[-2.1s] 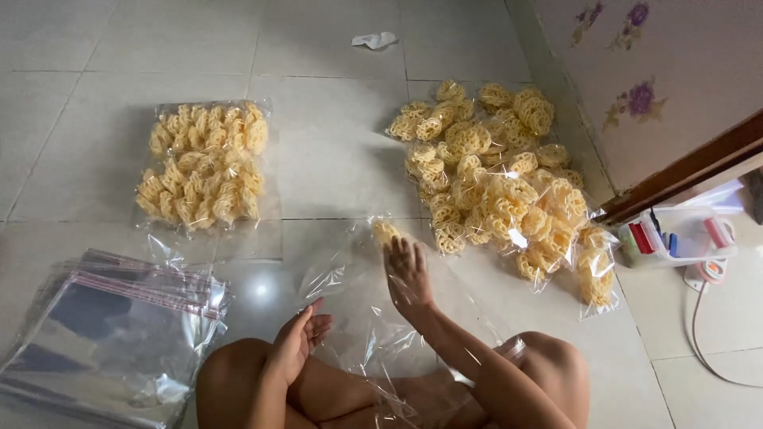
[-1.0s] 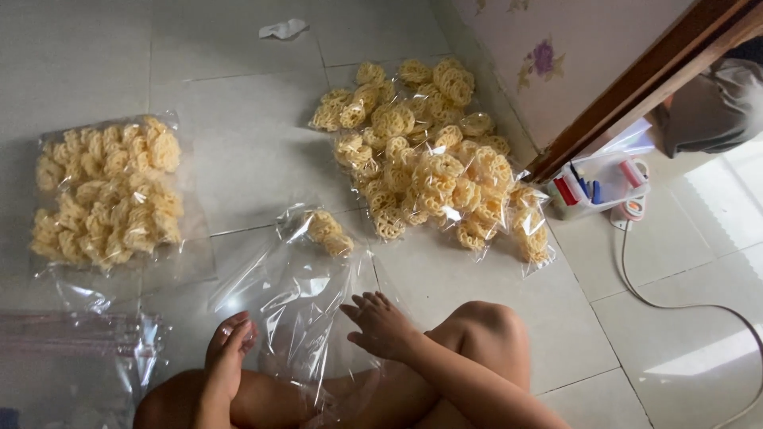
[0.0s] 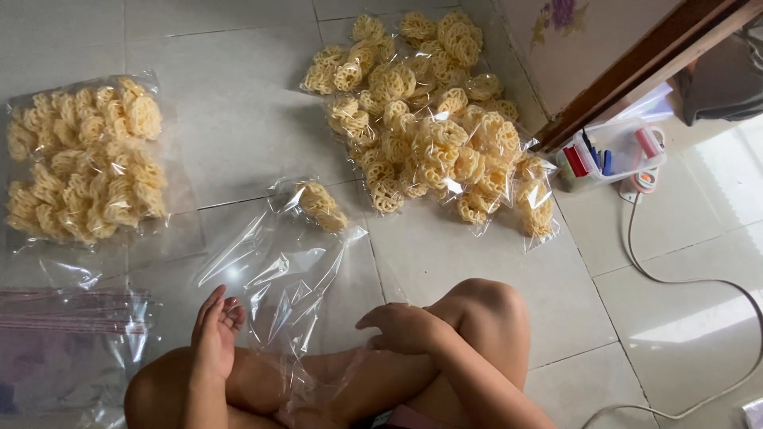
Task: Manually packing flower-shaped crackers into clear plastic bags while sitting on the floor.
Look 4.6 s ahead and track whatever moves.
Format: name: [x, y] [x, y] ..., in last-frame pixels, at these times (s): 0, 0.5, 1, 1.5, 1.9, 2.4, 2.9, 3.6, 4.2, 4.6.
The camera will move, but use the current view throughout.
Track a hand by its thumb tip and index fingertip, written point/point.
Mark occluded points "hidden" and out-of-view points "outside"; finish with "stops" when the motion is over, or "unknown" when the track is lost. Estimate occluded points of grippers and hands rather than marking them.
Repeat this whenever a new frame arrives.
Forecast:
small packet of flower crackers: [535, 209] [532, 207] [539, 214] [388, 277] [309, 355] [324, 382] [322, 379] [289, 348] [276, 348] [279, 335]
left hand: [221, 303]/[223, 289] [216, 303]/[221, 290] [213, 301]/[210, 293] [290, 342]/[288, 312] [304, 377]/[305, 357] [321, 390]/[326, 355] [319, 386]/[322, 354] [291, 369]/[277, 339] [276, 368]/[261, 330] [279, 358]/[294, 353]
right hand: [374, 343]/[359, 329] [531, 201]/[550, 191] [528, 230]/[540, 234] [396, 319]/[381, 308] [330, 381]/[329, 315] [338, 395]/[330, 318] [338, 386]/[333, 338] [358, 339]/[356, 325] [328, 373]/[326, 336] [333, 366]/[333, 332]

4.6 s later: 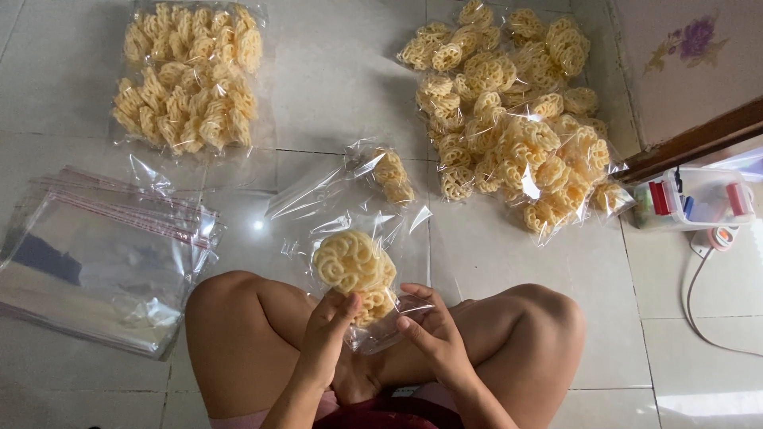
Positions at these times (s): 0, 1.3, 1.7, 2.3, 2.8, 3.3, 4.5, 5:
large clear plastic bag: [358, 220] [358, 220] [358, 220] [358, 220] [358, 220] [358, 220] [358, 220] [364, 235]
small packet of flower crackers: [356, 278] [383, 322] [381, 328] [373, 308] [352, 262] [347, 276] [472, 295] [434, 345]
left hand: [357, 297]/[363, 298] [380, 336]/[378, 294] [388, 345]/[375, 293] [361, 312]/[352, 305] [367, 297]/[350, 268] [346, 288]/[325, 252] [370, 354]/[371, 329] [373, 316]/[365, 315]
right hand: [402, 320]/[402, 290] [402, 337]/[412, 251] [404, 330]/[387, 298] [397, 314]/[387, 304] [381, 322]/[377, 282] [382, 330]/[415, 268] [503, 328]/[484, 293] [464, 360]/[449, 354]

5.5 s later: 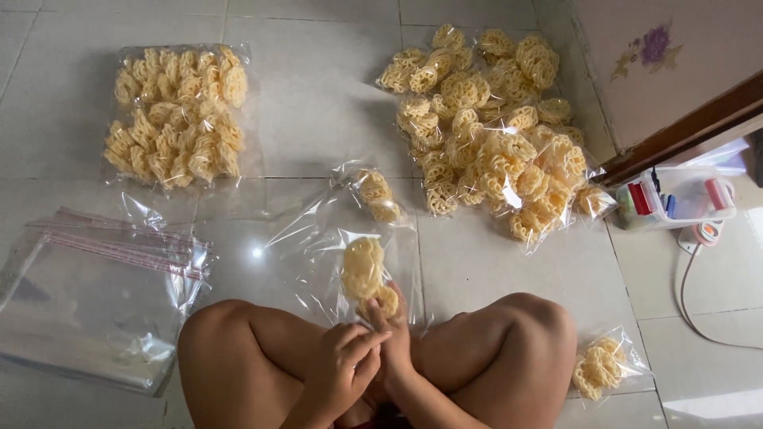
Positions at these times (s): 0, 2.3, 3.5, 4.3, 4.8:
small packet of flower crackers: [367, 276] [340, 186] [353, 175] stops
left hand: [378, 343]/[390, 330] [333, 279]/[358, 304] [292, 258]/[315, 253] [302, 263]/[313, 255] [303, 262]/[313, 255]
right hand: [373, 298]/[388, 278] [346, 203]/[360, 189] [392, 294]/[381, 277] [394, 320]/[383, 299] [393, 321]/[386, 301]

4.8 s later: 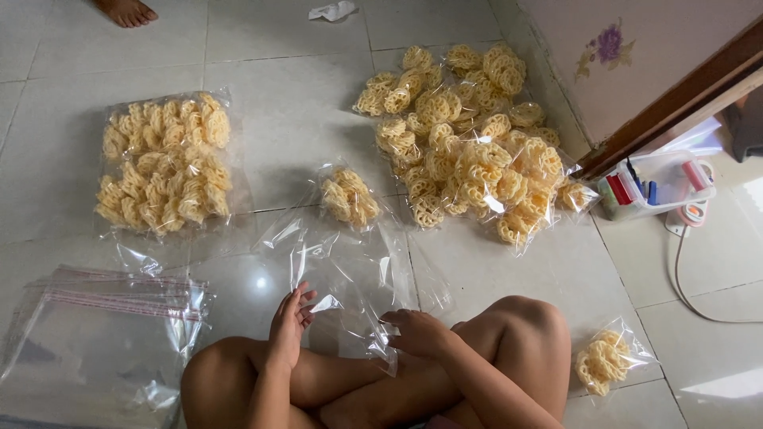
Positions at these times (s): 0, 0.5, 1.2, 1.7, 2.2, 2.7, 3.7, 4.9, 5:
small packet of flower crackers: [604, 360] [604, 360] [601, 361] [593, 347] [521, 228] [388, 327] [383, 331] [359, 304] [357, 304]
left hand: [296, 293]/[306, 284] [293, 292]/[304, 285] [291, 293]/[302, 286] [290, 292]/[300, 285] [282, 319]/[266, 306] [377, 325]/[380, 321] [387, 339]/[370, 303] [373, 343]/[357, 309] [368, 338]/[358, 313]
right hand: [391, 341]/[383, 321] [616, 315]/[614, 316] [619, 363]/[617, 378] [602, 343]/[605, 357] [533, 240]/[527, 231] [399, 315]/[386, 293] [394, 305]/[386, 310] [381, 340]/[365, 305] [380, 340]/[362, 301]

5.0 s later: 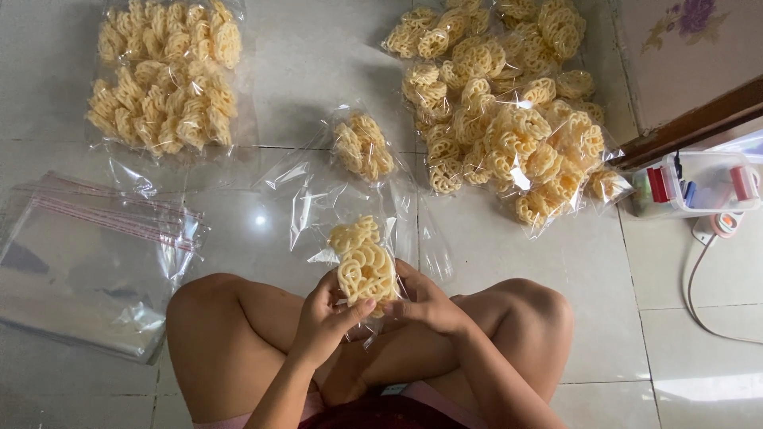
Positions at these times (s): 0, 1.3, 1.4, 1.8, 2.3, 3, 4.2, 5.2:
small packet of flower crackers: [362, 265] [385, 286] [387, 290] [387, 297] [384, 298] [357, 265] [363, 268] [354, 255]
left hand: [370, 302]/[362, 273] [376, 307]/[376, 296] [379, 312]/[378, 298] [379, 315]/[379, 298] [375, 313]/[380, 293] [354, 290]/[343, 258] [365, 293]/[363, 272] [371, 319]/[358, 273]
right hand: [383, 306]/[368, 262] [403, 279]/[391, 256] [408, 269]/[395, 248] [415, 259]/[395, 251] [416, 260]/[397, 246] [398, 270]/[378, 262] [393, 287]/[383, 271] [404, 264]/[398, 266]

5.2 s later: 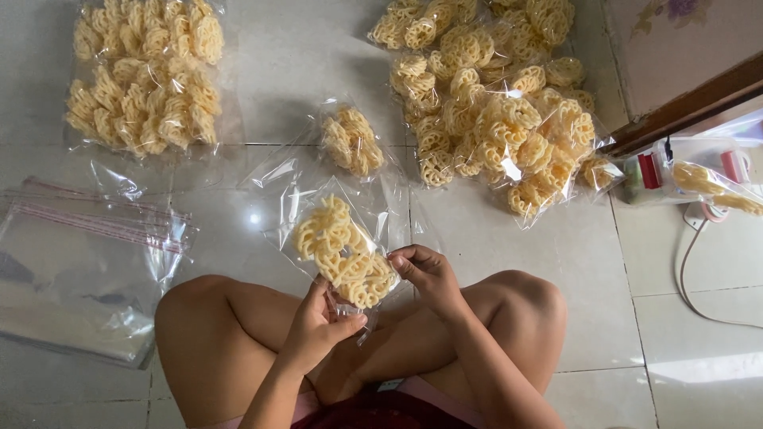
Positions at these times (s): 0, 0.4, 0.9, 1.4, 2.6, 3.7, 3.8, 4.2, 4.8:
small packet of flower crackers: [345, 253] [344, 254] [344, 253] [344, 253] [344, 246] [349, 247] [349, 247] [353, 251] [437, 205]
left hand: [363, 317]/[349, 270] [363, 316]/[349, 270] [363, 316]/[349, 268] [364, 316]/[348, 269] [335, 287]/[335, 264] [339, 288]/[338, 265] [340, 289]/[339, 267] [342, 290]/[344, 268] [377, 312]/[372, 265]
right hand: [395, 260]/[390, 262] [394, 260]/[390, 261] [394, 261]/[390, 261] [395, 260]/[389, 260] [395, 259]/[389, 254] [397, 255]/[391, 251] [397, 256]/[391, 252] [393, 261]/[381, 253] [453, 233]/[443, 217]

